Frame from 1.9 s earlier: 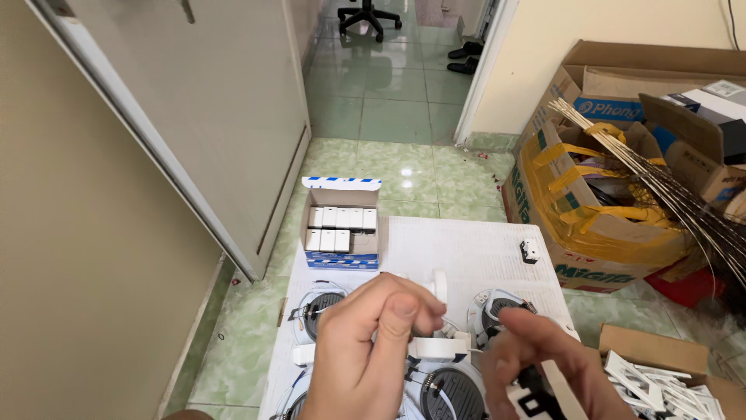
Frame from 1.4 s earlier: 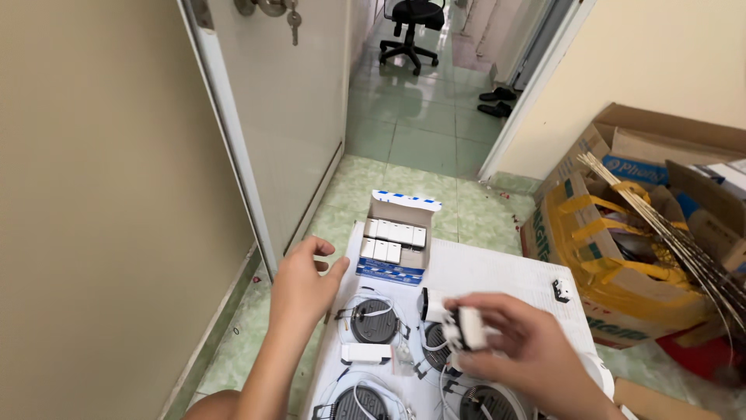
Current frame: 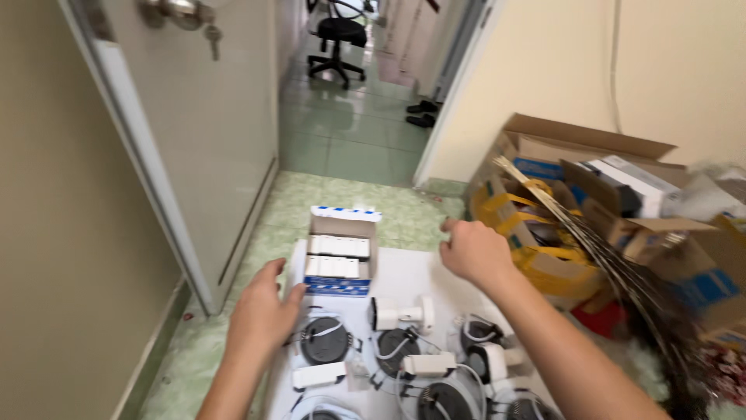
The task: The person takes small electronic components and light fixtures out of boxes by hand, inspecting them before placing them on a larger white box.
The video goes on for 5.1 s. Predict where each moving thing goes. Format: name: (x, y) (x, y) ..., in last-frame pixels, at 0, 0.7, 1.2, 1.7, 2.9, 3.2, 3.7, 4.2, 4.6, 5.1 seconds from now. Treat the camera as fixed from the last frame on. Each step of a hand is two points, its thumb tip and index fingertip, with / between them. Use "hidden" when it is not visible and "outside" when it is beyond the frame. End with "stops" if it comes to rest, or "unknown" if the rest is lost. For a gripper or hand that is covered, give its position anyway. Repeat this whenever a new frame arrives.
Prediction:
white and black switch module: (488, 279) (479, 275) (461, 352) (444, 343) (445, 338) (446, 341) (446, 341) (440, 342) (447, 342) (446, 343)
left hand: (301, 287)/(284, 261) (293, 270)/(213, 250) (474, 382)/(461, 324) (454, 364)/(446, 322) (446, 357)/(443, 319) (448, 361)/(449, 323) (456, 369)/(445, 319) (452, 366)/(444, 316) (455, 369)/(446, 317) (452, 363)/(446, 323)
right hand: (449, 242)/(445, 230) (465, 285)/(476, 272) (471, 320)/(442, 363) (450, 358)/(441, 332) (462, 347)/(442, 330) (455, 352)/(437, 343) (449, 373)/(443, 325) (455, 359)/(441, 328) (448, 358)/(445, 335) (444, 370)/(442, 327)

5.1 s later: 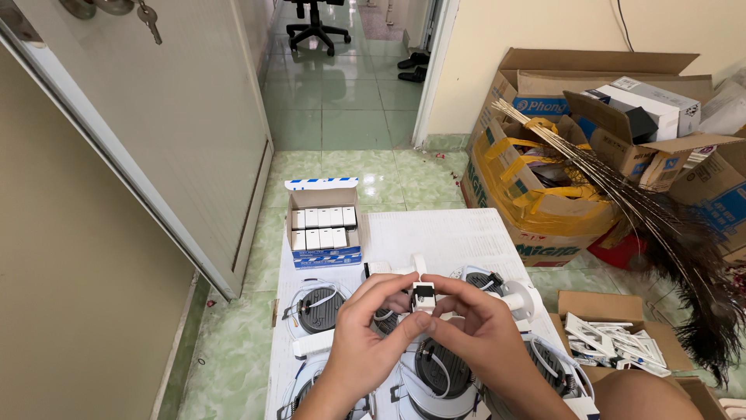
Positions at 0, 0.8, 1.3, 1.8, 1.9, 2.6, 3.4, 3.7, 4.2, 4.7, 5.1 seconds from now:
left hand: (426, 315)/(419, 277) (419, 307)/(411, 267) (426, 313)/(419, 272) (425, 316)/(414, 276) (423, 313)/(414, 278) (413, 306)/(413, 277) (420, 310)/(412, 277) (420, 310)/(412, 275) (411, 303)/(405, 276) (411, 304)/(407, 279) (402, 298)/(411, 283)
right hand: (428, 322)/(424, 281) (422, 316)/(423, 278) (422, 318)/(426, 277) (423, 321)/(420, 280) (422, 321)/(420, 279) (419, 322)/(427, 280) (419, 320)/(426, 277) (417, 316)/(419, 276) stops

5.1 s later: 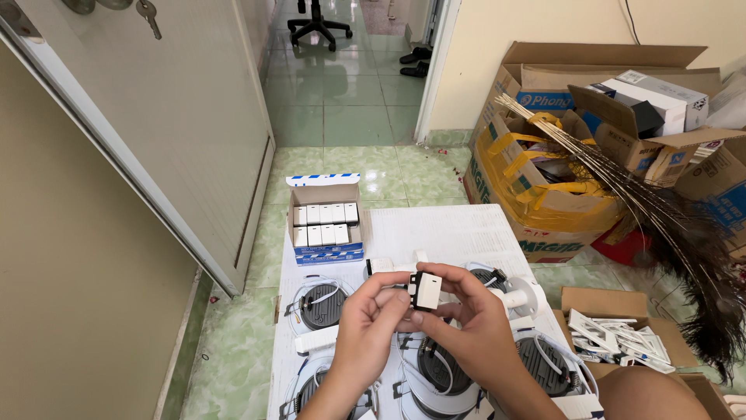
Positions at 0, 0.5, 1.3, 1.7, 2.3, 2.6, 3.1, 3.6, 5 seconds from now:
white and black switch module: (425, 291) (409, 306) (414, 300) (408, 304) (408, 289) (379, 262) (353, 217) (352, 226) hidden
left hand: (405, 295)/(413, 280) (403, 290)/(405, 314) (413, 306)/(412, 306) (406, 294)/(407, 320) (409, 305)/(394, 314) (377, 277)/(364, 255) (302, 251)/(279, 229) (316, 258)/(285, 230) (318, 270)/(304, 255)
right hand: (415, 316)/(423, 270) (402, 330)/(405, 284) (406, 325)/(409, 281) (404, 328)/(404, 283) (408, 312)/(410, 264) (382, 284)/(375, 247) (354, 233)/(353, 206) (352, 242)/(350, 216) (352, 247)/(349, 233)

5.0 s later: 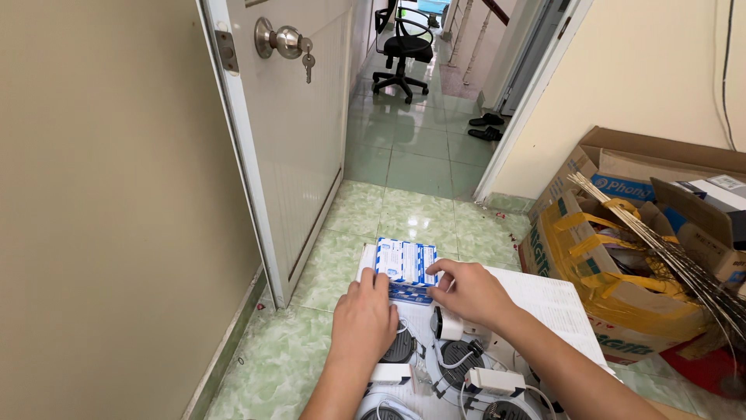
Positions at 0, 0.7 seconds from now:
left hand: (393, 306)/(384, 289) (391, 252)/(358, 269)
right hand: (430, 292)/(428, 278) (414, 261)/(431, 274)

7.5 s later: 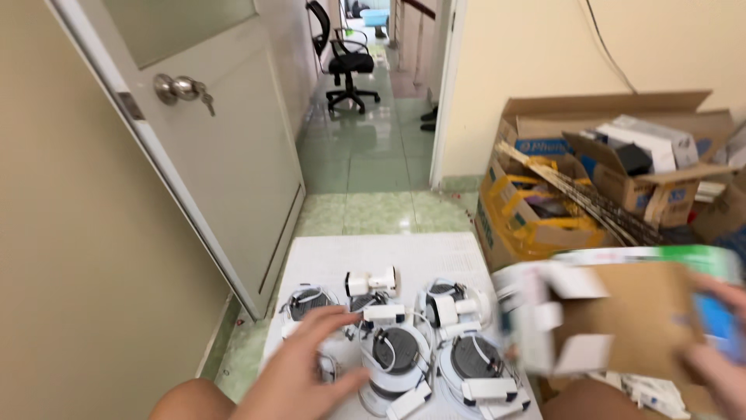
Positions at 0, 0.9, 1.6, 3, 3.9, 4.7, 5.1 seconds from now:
small open white carton with brown interior: hidden (316, 241) (342, 248) (289, 263) stops
small open white and blue carton: hidden (408, 243) (396, 247) (377, 260) stops
white motion sensor with black face: (372, 282) (372, 282) (372, 282) (343, 291) (386, 347) (378, 288) (375, 273)
left hand: (364, 373)/(359, 322) (321, 277)/(303, 238) (345, 283)/(332, 255) (333, 408)/(320, 379) (395, 404)/(384, 310) (356, 314)/(378, 253) (362, 281)/(381, 258)

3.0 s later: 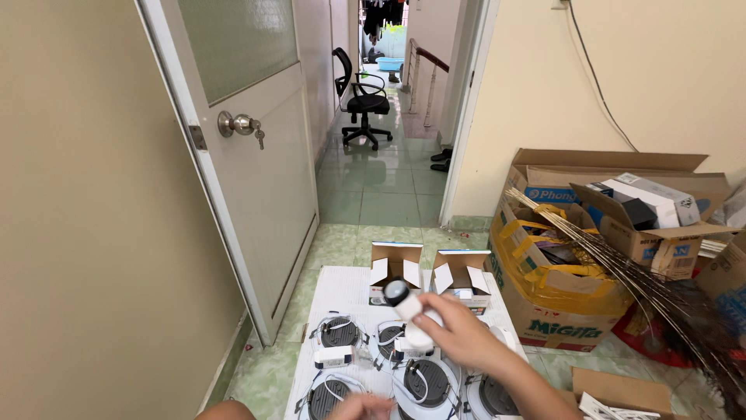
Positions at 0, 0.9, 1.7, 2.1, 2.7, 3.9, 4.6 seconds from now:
white motion sensor with black face: (409, 308) (486, 357) (472, 305) (469, 292) (476, 308) (470, 299) (468, 310)
left hand: (410, 418)/(395, 389) (505, 411)/(494, 326) (451, 328)/(482, 276) (451, 300)/(484, 280) (464, 325)/(477, 276) (484, 336)/(468, 280) (472, 352)/(469, 279)
right hand: (416, 319)/(408, 312) (488, 373)/(474, 325) (473, 306)/(469, 285) (470, 275)/(472, 275) (463, 302)/(471, 288) (461, 325)/(459, 304) (465, 321)/(462, 303)

